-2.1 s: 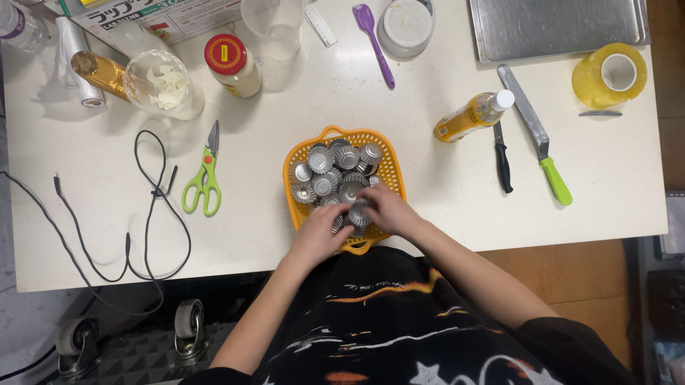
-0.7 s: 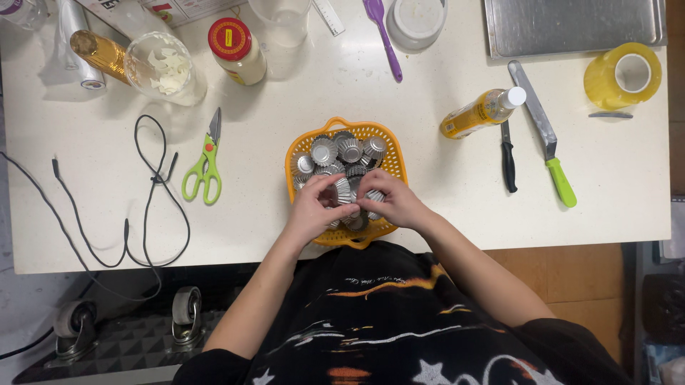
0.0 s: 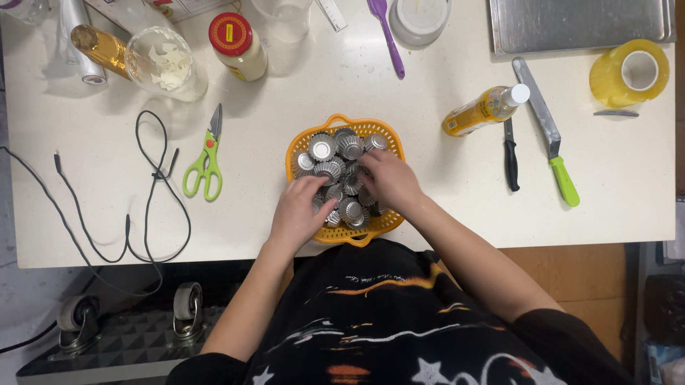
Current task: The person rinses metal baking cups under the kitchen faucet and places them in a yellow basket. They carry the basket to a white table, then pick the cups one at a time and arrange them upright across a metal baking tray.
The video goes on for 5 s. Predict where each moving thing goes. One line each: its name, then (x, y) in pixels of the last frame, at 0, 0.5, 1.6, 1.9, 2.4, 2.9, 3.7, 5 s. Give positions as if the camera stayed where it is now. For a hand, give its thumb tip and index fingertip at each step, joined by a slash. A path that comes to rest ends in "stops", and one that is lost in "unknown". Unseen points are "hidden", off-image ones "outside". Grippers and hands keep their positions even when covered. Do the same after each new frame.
left hand: (336, 202)/(327, 179) (346, 188)/(339, 169) (360, 193)/(359, 176) (341, 187)/(336, 168) (334, 179)/(320, 148) (351, 193)/(334, 142) (344, 175)/(329, 140) (371, 200)/(351, 183)
right hand: (361, 178)/(361, 164) (372, 178)/(378, 159) (362, 211)/(358, 175) (379, 196)/(375, 162) (370, 170)/(376, 138) (357, 189)/(352, 143) (354, 168)/(353, 146) (453, 179)/(451, 162)

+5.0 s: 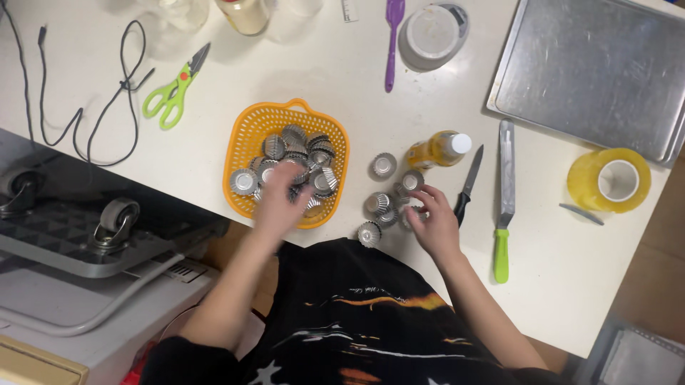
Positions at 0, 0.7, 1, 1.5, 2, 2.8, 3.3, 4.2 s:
metal baking tray: (594, 70) (594, 70) (594, 70) (594, 70) (594, 70) (594, 70) (576, 80) (642, 83)
yellow drink bottle with white cap: (436, 151) (436, 151) (436, 151) (436, 151) (436, 151) (436, 151) (436, 151) (476, 61)
handful of fluted metal baking cups: hidden hidden hidden (292, 146) (287, 151) (591, 70) (617, 42) (617, 42)
left hand: (314, 194)/(303, 170) (295, 179)/(291, 153) (287, 176)/(290, 146) (299, 181)/(308, 150) (294, 168)/(291, 137) (568, 93)/(540, 72) (440, 235)/(445, 231) (464, 92)/(454, 54)
right hand: (402, 209)/(407, 192) (327, 191)/(318, 162) (332, 180)/(336, 155) (426, 230)/(441, 216) (427, 218)/(437, 204) (571, 76)/(587, 69) (645, 123)/outside outside

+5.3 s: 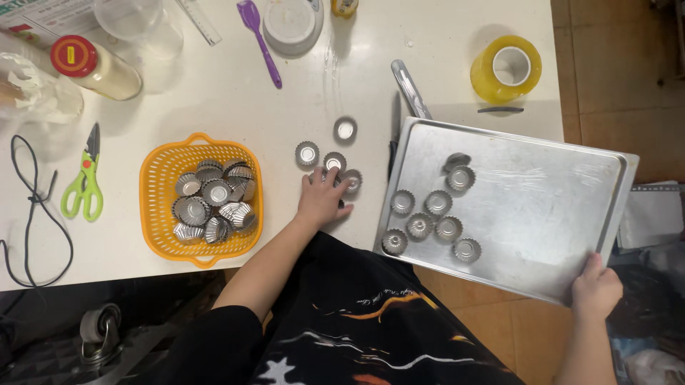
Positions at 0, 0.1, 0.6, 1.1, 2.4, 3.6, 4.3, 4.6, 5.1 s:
metal baking tray: (503, 210) (492, 207) (403, 191) (443, 189) (398, 208) (388, 197) (360, 194) (355, 193) (354, 182)
fluted metal baking cup: (307, 154) (307, 154) (307, 154) (307, 154) (307, 154) (274, 141) (353, 140) stops
fluted metal baking cup: (345, 129) (345, 129) (345, 129) (345, 129) (345, 129) (345, 129) (345, 129) (357, 62) (417, 196)
fluted metal baking cup: (290, 212) (290, 212) (290, 212) (284, 211) (372, 202) hidden hidden hidden hidden
left hand: (349, 208)/(346, 182) (338, 200)/(334, 182) (367, 210)/(368, 195) (304, 219)/(303, 203) (366, 219)/(365, 198) (297, 145)/(282, 125) (369, 125)/(367, 109) (358, 83)/(361, 60) (376, 193)/(374, 173)
right hand: (594, 247)/(593, 267) (584, 238)/(584, 260) (494, 205)/(496, 225) (527, 208)/(529, 229) (488, 229)/(486, 248) (473, 212)/(481, 234) (442, 226)/(455, 241) (439, 222)/(452, 237) (437, 212)/(450, 225)

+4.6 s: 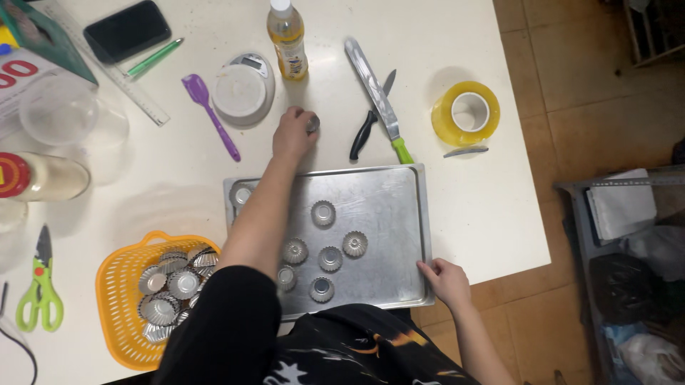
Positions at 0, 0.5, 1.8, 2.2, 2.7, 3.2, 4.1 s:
fluted metal baking cup: (310, 123) (393, 238) hidden hidden hidden hidden hidden
bunch of fluted metal baking cups: hidden hidden (185, 265) (210, 269) (193, 268) (222, 271) (356, 206)
left hand: (317, 135)/(316, 112) (347, 257)/(342, 235) (197, 285)/(148, 255) (211, 298)/(188, 258) (192, 291)/(178, 261) (213, 296)/(201, 264) (328, 262)/(319, 226)
right hand: (418, 263)/(433, 276) (414, 254)/(429, 265) (200, 286)/(175, 253) (237, 296)/(212, 250) (198, 294)/(191, 248) (232, 295)/(237, 234) (351, 198)/(353, 164)

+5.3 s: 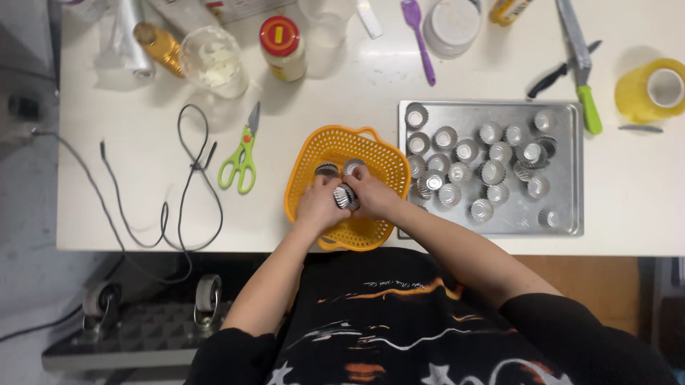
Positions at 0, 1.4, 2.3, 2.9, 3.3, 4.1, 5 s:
bunch of fluted metal baking cups: (344, 194) (495, 172) stops
small stack of fluted metal baking cups: hidden hidden hidden hidden (340, 185) (331, 196) (313, 202)
fluted metal baking cup: hidden hidden hidden hidden hidden (365, 191) (348, 184)
left hand: (346, 215)/(340, 182) (459, 206)/(462, 167) (340, 175)/(324, 167) (349, 183)/(343, 161) (338, 181)/(337, 171) (335, 177)/(343, 185) (315, 177)/(330, 184)
right hand: (353, 215)/(342, 179) (490, 198)/(506, 155) (533, 133)/(552, 119) (377, 187)/(378, 168) (346, 203)/(346, 184) (373, 185)/(371, 183) (363, 163)/(363, 154)

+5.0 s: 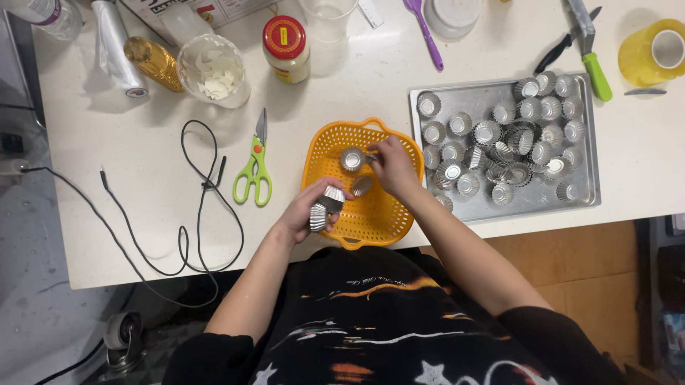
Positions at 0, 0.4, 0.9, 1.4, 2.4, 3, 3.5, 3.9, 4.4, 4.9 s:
small stack of fluted metal baking cups: (325, 207) (318, 207) (317, 207) (313, 208) stops
fluted metal baking cup: (362, 185) (368, 212) stops
fluted metal baking cup: (352, 160) (355, 187) (358, 188) (355, 160) (347, 166) (344, 160) stops
left hand: (325, 182)/(340, 186) (319, 186)/(332, 179) (317, 185)/(329, 178) (312, 186)/(325, 179) stops
right hand: (370, 160)/(368, 151) (366, 191)/(358, 187) (369, 175)/(366, 169) (360, 164)/(366, 157) (348, 156)/(348, 151) (356, 157)/(358, 159) (367, 174)/(369, 160) (375, 183)/(376, 171) (363, 184)/(364, 158) (365, 181)/(366, 156)

